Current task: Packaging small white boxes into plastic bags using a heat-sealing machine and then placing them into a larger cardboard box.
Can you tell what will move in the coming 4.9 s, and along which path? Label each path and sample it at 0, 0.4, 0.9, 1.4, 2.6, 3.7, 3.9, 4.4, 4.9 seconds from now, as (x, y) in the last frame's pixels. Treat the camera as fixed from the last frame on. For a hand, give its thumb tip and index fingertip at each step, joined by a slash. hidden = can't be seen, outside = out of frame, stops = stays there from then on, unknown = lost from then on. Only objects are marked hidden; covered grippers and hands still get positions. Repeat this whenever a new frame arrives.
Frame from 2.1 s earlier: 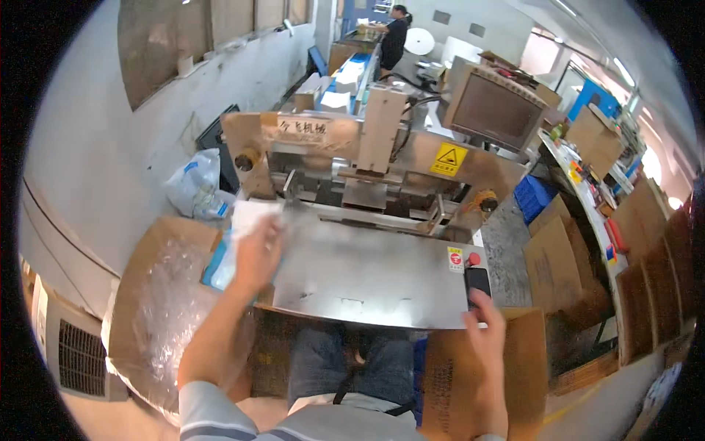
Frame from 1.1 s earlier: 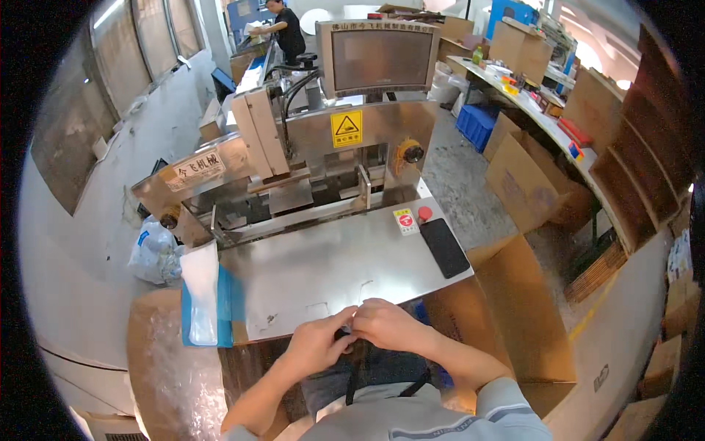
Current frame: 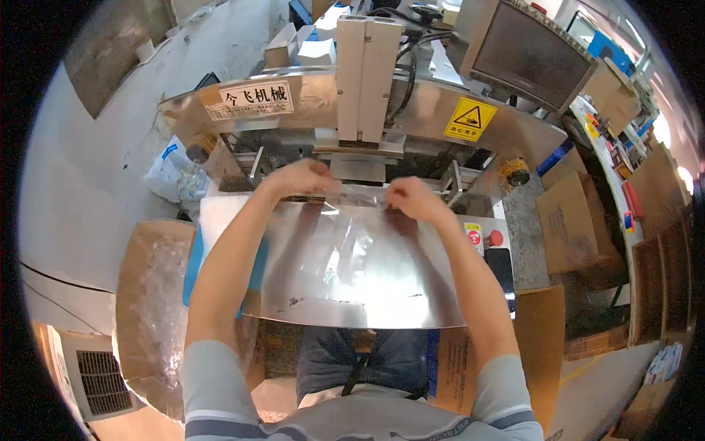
clear plastic bag: (358, 226) (350, 211) (351, 221) (352, 219) hidden hidden hidden hidden hidden
small white box: hidden hidden hidden hidden (350, 219) (417, 311) (460, 315) (540, 372) (476, 391)
left hand: (341, 186)/(335, 188) (355, 175)/(346, 160) (368, 283)/(350, 254) (362, 284)/(344, 259) (346, 271)/(316, 246) (389, 321)/(390, 278) (370, 223)/(354, 212) (362, 220)/(355, 200) (411, 299)/(412, 271)
right hand: (392, 198)/(391, 197) (374, 189)/(371, 165) (367, 200)/(371, 171) (371, 182)/(376, 160) (389, 237)/(401, 217) (448, 308)/(426, 289) (483, 326)/(480, 292) (534, 387)/(561, 364) (479, 396)/(491, 384)

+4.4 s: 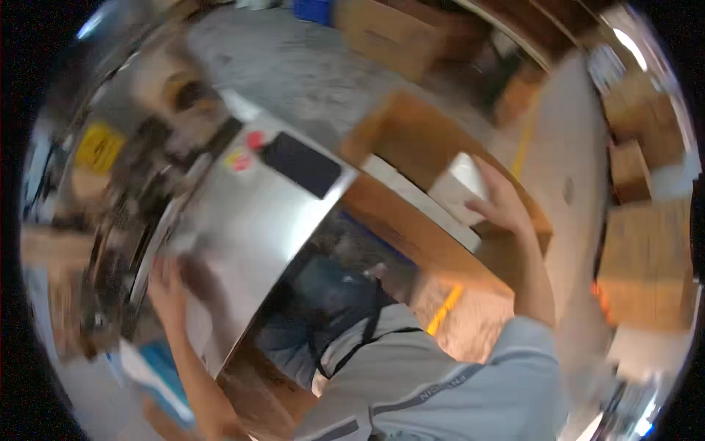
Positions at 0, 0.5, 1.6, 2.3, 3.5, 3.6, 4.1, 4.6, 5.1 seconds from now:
small white box: (460, 190) (448, 239) (389, 193) (383, 174) hidden hidden hidden hidden hidden
clear plastic bag: hidden hidden hidden hidden hidden hidden (151, 383) (251, 346) (258, 347)
left hand: (176, 262)/(165, 253) (259, 269)/(235, 250) (266, 274)/(238, 253) (265, 275)/(239, 253) (170, 401)/(163, 400) (151, 376)/(147, 376) (127, 380)/(123, 376) (239, 356)/(237, 353) (251, 353)/(231, 343)
right hand: (476, 204)/(481, 159) (455, 239)/(456, 219) (398, 197)/(408, 179) (394, 182)/(390, 194) (413, 155)/(408, 148) (401, 150)/(395, 138) (385, 162)/(380, 144) (261, 326)/(259, 317) (277, 335)/(275, 328)

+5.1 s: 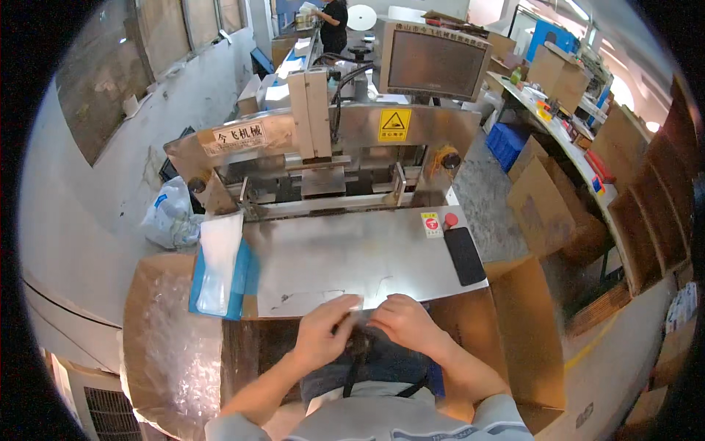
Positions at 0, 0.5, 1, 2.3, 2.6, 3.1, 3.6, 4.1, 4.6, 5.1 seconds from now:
clear plastic bag: (361, 320) (361, 323) (331, 254) (325, 226) (325, 227) hidden hidden hidden hidden hidden
small white box: hidden hidden hidden hidden hidden (323, 224) (323, 224) (325, 223) (338, 257) (436, 271)
left hand: (356, 318)/(358, 299) (342, 330)/(340, 329) (312, 230)/(309, 237) (357, 279)/(339, 260) (355, 283)/(340, 263) (344, 277)/(309, 253) (341, 275)/(308, 252) (315, 227)/(297, 220) (313, 241)/(328, 241) (347, 227)/(340, 229)
right hand: (376, 326)/(380, 320) (391, 342)/(385, 339) (358, 230)/(360, 233) (336, 200)/(336, 184) (336, 194)/(336, 177) (330, 189)/(336, 170) (362, 228)/(367, 213) (344, 216)/(357, 205) (353, 300)/(336, 274) (453, 280)/(451, 267)

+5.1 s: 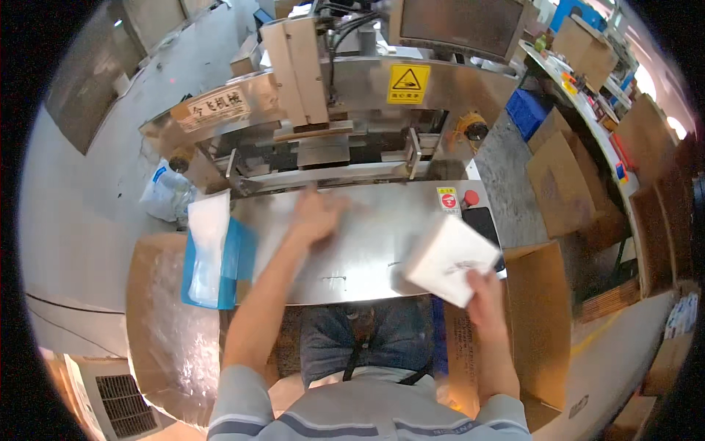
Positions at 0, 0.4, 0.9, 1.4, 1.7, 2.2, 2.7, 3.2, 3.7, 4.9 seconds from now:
small white box: (452, 260) (537, 297) (470, 298) (469, 284) (494, 277) hidden hidden hidden hidden hidden
clear plastic bag: hidden hidden hidden hidden hidden hidden hidden (202, 228) (335, 299) (362, 324)
left hand: (351, 201)/(344, 201) (317, 187)/(311, 187) unknown
right hand: (471, 273)/(469, 253) (539, 308)/(539, 310) (472, 307)/(463, 313) (461, 302)/(458, 306) (495, 282)/(485, 287) (488, 296)/(497, 291) (492, 296)/(502, 286) (505, 293)/(518, 277) (365, 304)/(371, 262) (384, 333)/(382, 328)

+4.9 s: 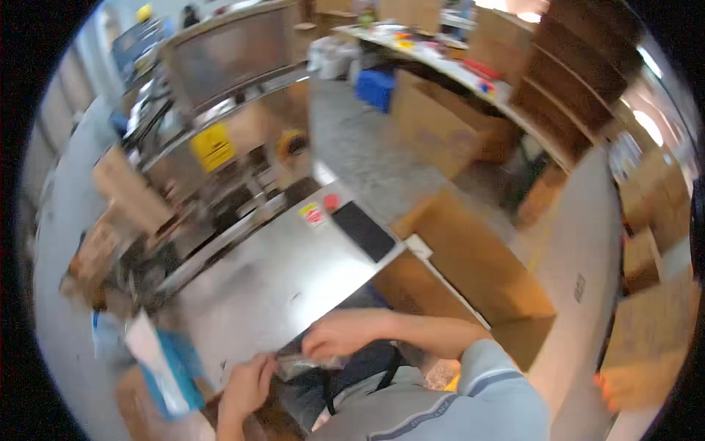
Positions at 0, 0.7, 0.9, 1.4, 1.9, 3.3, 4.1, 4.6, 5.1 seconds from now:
clear plastic bag: (300, 364) (223, 270) (215, 255) (223, 286) (219, 278) hidden hidden hidden hidden
small white box: hidden hidden hidden hidden hidden (211, 281) (257, 302) (257, 303) (274, 305)
left hand: (275, 366)/(277, 360) (197, 254)/(197, 258) (198, 248)/(195, 245) (270, 320)/(243, 307) (270, 318)/(243, 307) (236, 319)/(204, 316) (289, 332)/(279, 319) (306, 312)/(292, 292) (322, 357)/(328, 350)
right hand: (321, 362)/(318, 358) (233, 232)/(236, 231) (224, 227)/(224, 223) (222, 250)/(211, 229) (219, 246)/(209, 225) (252, 266)/(254, 248) (274, 265)/(274, 268) (287, 279)/(288, 273) (281, 301)/(280, 274)

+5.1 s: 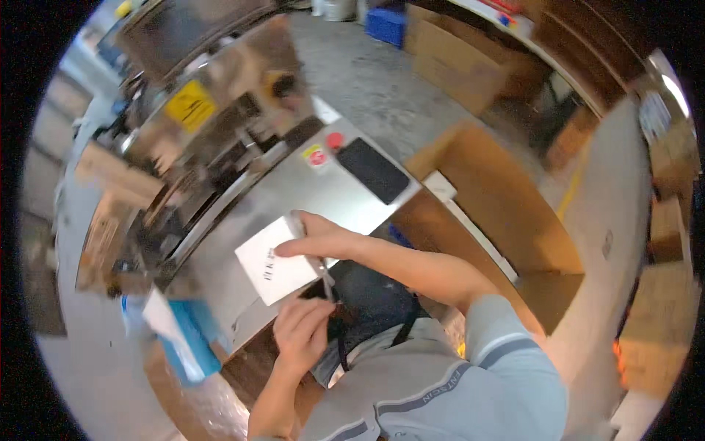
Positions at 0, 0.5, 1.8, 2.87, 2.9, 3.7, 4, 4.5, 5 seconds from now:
small white box: (278, 259) (384, 150) (473, 210) hidden hidden hidden hidden hidden hidden
clear plastic offcut strip: (327, 284) (377, 238) hidden hidden hidden hidden hidden hidden hidden
clear plastic bag: hidden hidden hidden hidden hidden (185, 324) (170, 323) (253, 327) (290, 318)
left hand: (327, 314)/(332, 307) (371, 274)/(379, 265) (292, 260)/(291, 250) (304, 261)/(305, 252) (304, 264)/(304, 255) (164, 315)/(161, 320) (154, 323)/(154, 322) (265, 334)/(263, 325) (291, 327)/(272, 314)
right hand: (283, 255)/(285, 224) (400, 161)/(395, 154) (478, 209)/(490, 208) (434, 189)/(431, 186) (433, 187)/(430, 183) (437, 192)/(441, 178) (448, 182)/(448, 166) (279, 309)/(282, 306) (307, 317)/(306, 310)

